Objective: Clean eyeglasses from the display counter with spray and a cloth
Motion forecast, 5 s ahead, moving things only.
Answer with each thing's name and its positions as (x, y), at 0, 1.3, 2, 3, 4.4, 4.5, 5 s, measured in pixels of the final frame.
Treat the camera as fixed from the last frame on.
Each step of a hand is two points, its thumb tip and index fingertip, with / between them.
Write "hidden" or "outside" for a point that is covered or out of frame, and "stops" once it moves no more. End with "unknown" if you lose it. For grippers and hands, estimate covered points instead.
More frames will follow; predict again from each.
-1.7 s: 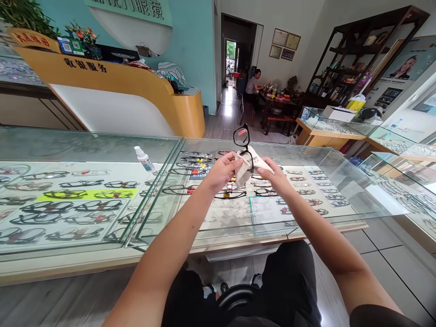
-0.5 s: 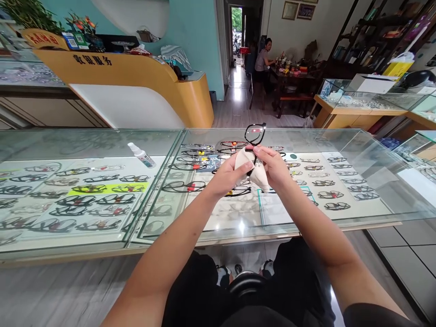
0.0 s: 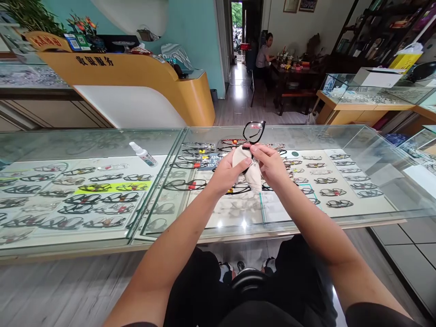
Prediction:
thick black-framed eyeglasses: (251, 145) (251, 146) (247, 149) (233, 166) (241, 160) stops
cream cleaning cloth: (247, 166) (250, 165) (242, 167) (228, 164) (233, 154) (233, 156) (233, 158)
left hand: (253, 158)/(250, 153) (253, 158)/(251, 153) (243, 149)/(244, 158) (228, 146)/(234, 158) (241, 156)/(239, 149) (241, 161)/(239, 152) (245, 157)/(238, 156)
right hand: (250, 147)/(245, 150) (251, 146)/(247, 150) (246, 150)/(246, 154) (241, 168)/(230, 168) (242, 159)/(243, 164) (242, 160)/(243, 165) (241, 161)/(244, 168)

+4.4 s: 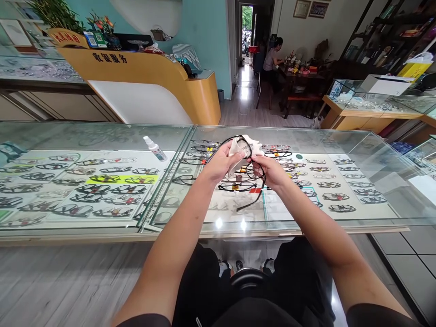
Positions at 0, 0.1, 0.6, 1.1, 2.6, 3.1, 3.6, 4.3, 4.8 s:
thick black-framed eyeglasses: (249, 158) (250, 160) (250, 160) (253, 160) (250, 161) (267, 144) (263, 144) (271, 138) (281, 136)
cream cleaning cloth: (242, 152) (242, 153) (241, 156) (241, 156) (240, 157) (229, 153) (188, 181) (152, 193) (126, 201)
left hand: (250, 154)/(247, 147) (250, 158)/(247, 150) (253, 155)/(246, 154) (248, 153)/(245, 155) (248, 145)/(243, 156) (226, 134)/(226, 143) (188, 173)/(183, 171) (154, 173)/(128, 165) (263, 159)/(273, 153)
right hand: (250, 156)/(250, 162) (250, 158)/(250, 163) (250, 159)/(251, 166) (253, 156)/(254, 163) (250, 156)/(251, 164) (270, 138)/(267, 144) (264, 142)/(264, 146) (274, 137)/(271, 140) (285, 134)/(279, 138)

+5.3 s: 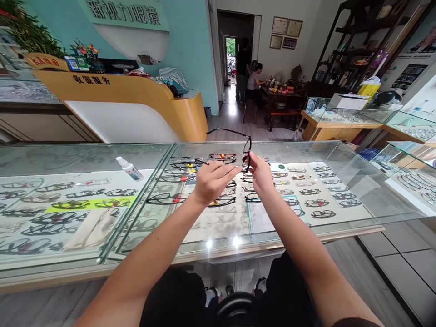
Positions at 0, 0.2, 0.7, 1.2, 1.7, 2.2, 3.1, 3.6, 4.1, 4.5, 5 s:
thick black-framed eyeglasses: (247, 153) (234, 153) (225, 147) (225, 148) (231, 89) (209, 84) (217, 90) (219, 92) (216, 91) (214, 94) (217, 95)
left hand: (235, 172)/(239, 170) (220, 162)/(221, 158) (198, 143)/(201, 141) (203, 149)/(198, 144) (208, 112)/(187, 82) (198, 104)/(165, 72) (205, 108)/(184, 81) (208, 111)/(188, 85) (208, 111)/(178, 78) (210, 111)/(171, 76) (210, 112)/(173, 81)
right hand: (250, 152)/(247, 156) (260, 151)/(256, 151) (250, 152)/(245, 150) (254, 153)/(253, 149) (282, 104)/(276, 92) (256, 104)/(252, 88) (237, 109)/(251, 79) (238, 109)/(251, 78) (240, 112)/(251, 81) (233, 115)/(245, 88) (232, 114)/(247, 89)

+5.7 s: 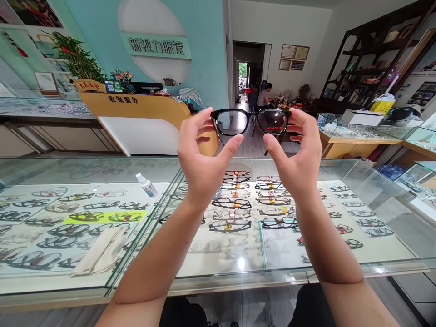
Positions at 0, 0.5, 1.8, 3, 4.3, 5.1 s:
thick black-framed eyeglasses: (252, 120) (258, 120) (248, 121) (253, 125) (246, 131) (246, 135)
left hand: (242, 140)/(214, 111) (247, 141)/(226, 117) (242, 141)/(209, 108) (248, 145)/(219, 113) (243, 144)/(212, 115) (247, 145)/(218, 108)
right hand: (267, 139)/(286, 109) (272, 138)/(302, 97) (265, 140)/(285, 107) (281, 130)/(279, 115) (283, 128)/(280, 131) (275, 132)/(269, 128)

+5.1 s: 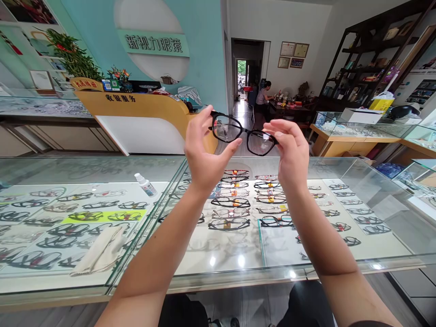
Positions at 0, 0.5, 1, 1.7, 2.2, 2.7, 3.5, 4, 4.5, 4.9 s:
thick black-framed eyeglasses: (244, 134) (245, 146) (245, 147) (181, 247) (181, 246) (184, 203) stops
thin dark-framed eyeglasses: hidden hidden hidden (193, 198) (193, 198) (193, 198) (193, 198) (195, 193) (199, 182) (238, 173)
left hand: (245, 144)/(215, 107) (253, 158)/(237, 116) (248, 150)/(229, 115) (188, 260)/(193, 253) (183, 249)/(180, 246) (180, 201)/(181, 200) (185, 203)/(188, 199) (190, 196)/(192, 192) (199, 183)/(194, 181) (241, 176)/(235, 175)
right hand: (273, 131)/(267, 127) (249, 146)/(248, 150) (248, 147)/(247, 150) (195, 251)/(192, 250) (198, 255)/(198, 247) (249, 183)/(266, 196) (254, 178)/(270, 193) (257, 185)/(264, 183) (256, 186)/(264, 185) (259, 182)/(270, 183)

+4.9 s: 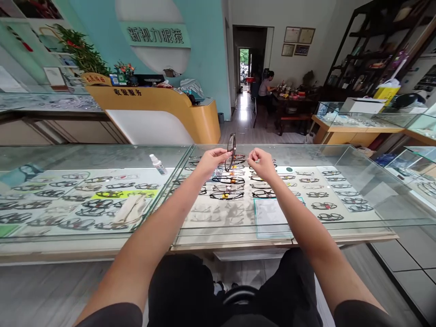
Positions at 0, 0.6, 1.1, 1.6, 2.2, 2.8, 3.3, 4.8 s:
thin dark-framed eyeglasses: (231, 153) (240, 163) (238, 161) (237, 158) (239, 160) (231, 160) (228, 156) (246, 155)
left hand: (232, 154)/(229, 155) (240, 164)/(238, 167) (240, 163)/(237, 166) (237, 160)/(234, 162) (239, 163)/(236, 165) (232, 156)/(230, 159) (230, 155)/(226, 158) (174, 161)/(165, 160)
right hand: (249, 160)/(258, 161) (243, 167)/(254, 167) (239, 166)/(242, 165) (250, 156)/(251, 158) (248, 163)/(244, 160) (243, 166)/(243, 163) (238, 170)/(240, 165) (240, 167)/(238, 162)

